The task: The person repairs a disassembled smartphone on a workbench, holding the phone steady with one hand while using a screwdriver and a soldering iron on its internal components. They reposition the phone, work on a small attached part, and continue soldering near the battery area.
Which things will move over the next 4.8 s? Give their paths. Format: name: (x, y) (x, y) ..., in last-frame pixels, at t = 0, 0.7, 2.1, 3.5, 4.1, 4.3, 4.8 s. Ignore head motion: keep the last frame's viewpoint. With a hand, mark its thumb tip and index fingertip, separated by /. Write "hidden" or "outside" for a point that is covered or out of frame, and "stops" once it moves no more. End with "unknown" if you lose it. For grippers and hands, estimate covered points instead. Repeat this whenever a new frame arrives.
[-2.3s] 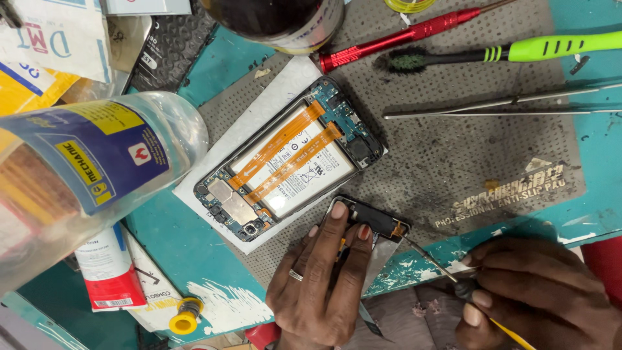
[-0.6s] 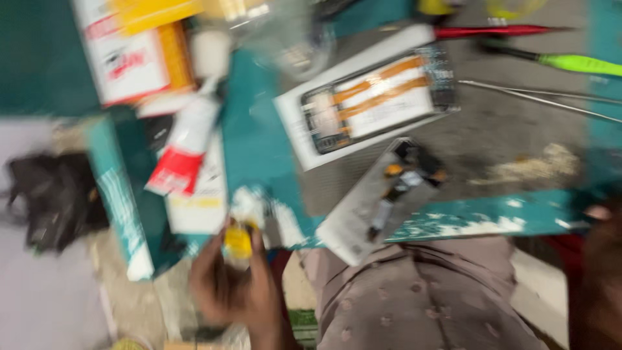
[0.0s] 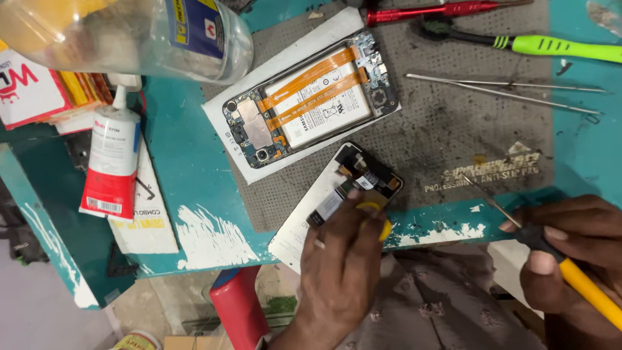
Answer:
yellow-handled soldering iron: (546, 245) (470, 259) (461, 261) stops
yellow solder wire spool: (375, 223) (382, 222) (384, 221) (375, 209) (375, 224) (282, 232) (188, 185)
left hand: (377, 238)/(375, 221) (383, 240)/(371, 221) (380, 242)/(376, 219) (375, 247)/(382, 218) (370, 255)/(371, 238) (287, 249)/(262, 234) (264, 222)/(229, 215)
right hand: (529, 251)/(559, 232) (452, 262)/(473, 247) (446, 264)/(462, 253) (447, 269)/(460, 258) (448, 267)/(462, 258) (449, 265)/(461, 256) (449, 261)/(463, 255)

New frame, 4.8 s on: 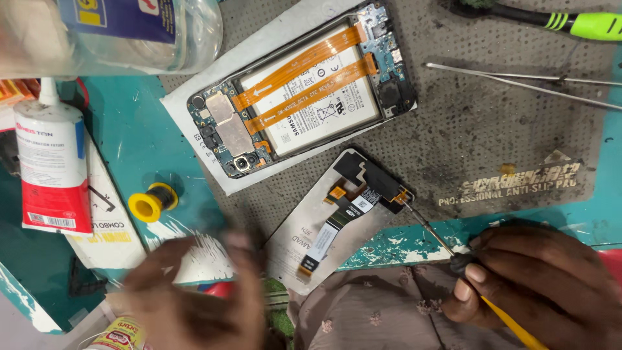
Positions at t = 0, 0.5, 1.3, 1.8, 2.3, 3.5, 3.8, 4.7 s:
phone display panel with flex cable: (333, 220) (342, 214) (345, 200) (346, 199) (345, 199) (360, 204) stops
left hand: (250, 234)/(206, 231) (362, 212)/(329, 187) (373, 219)/(361, 199) (373, 221)/(362, 200) (368, 219)/(360, 200) (366, 228)/(398, 189) (372, 229)/(396, 189) (374, 231)/(398, 189)
right hand: (456, 272)/(474, 268) (455, 275)/(470, 270) (448, 277)/(465, 268) (452, 274)/(467, 269) (453, 276)/(466, 271) (457, 273)/(486, 265) (456, 276)/(480, 269) (456, 272)/(478, 266)

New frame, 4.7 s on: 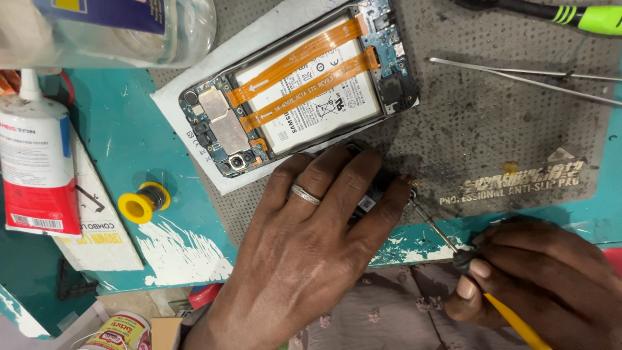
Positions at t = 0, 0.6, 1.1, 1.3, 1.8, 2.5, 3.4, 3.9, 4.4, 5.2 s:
yellow-handled soldering iron: (473, 275) (473, 276) (473, 278) (473, 277) (474, 280) (515, 277) (485, 269) (481, 269) (480, 269) (477, 178)
phone display panel with flex cable: (363, 205) (363, 206) (363, 207) (364, 206) (363, 207) (366, 204) (377, 198) (377, 198) (377, 198) (349, 160)
left hand: (374, 230)/(397, 187) (373, 231)/(397, 187) (376, 227)/(397, 187) (376, 228)/(397, 188) (375, 227)/(396, 187) (368, 229)/(396, 191) (376, 230)/(401, 188) (375, 230)/(400, 187) (374, 230)/(400, 186) (372, 182)/(306, 113)
right hand: (455, 270)/(477, 264) (451, 277)/(477, 265) (454, 276)/(478, 266) (456, 276)/(478, 266) (455, 285)/(482, 270) (500, 280)/(519, 272) (465, 269)/(490, 261) (467, 265)/(488, 260) (467, 269)/(491, 263) (465, 167)/(478, 162)

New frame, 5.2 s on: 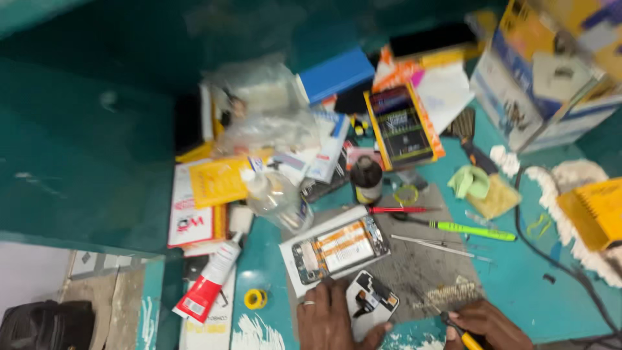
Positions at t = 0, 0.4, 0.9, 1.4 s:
yellow-handled soldering iron: (459, 330) (458, 310) (474, 306) (468, 340)
phone display panel with flex cable: (368, 305) (372, 291) (378, 292) (382, 314)
left hand: (385, 324)/(343, 273) (389, 317)/(347, 273) (374, 309)/(364, 273) (360, 320)/(367, 290)
right hand: (449, 322)/(453, 315) (449, 300)/(456, 299) (461, 297)/(470, 293) (456, 330)/(465, 324)

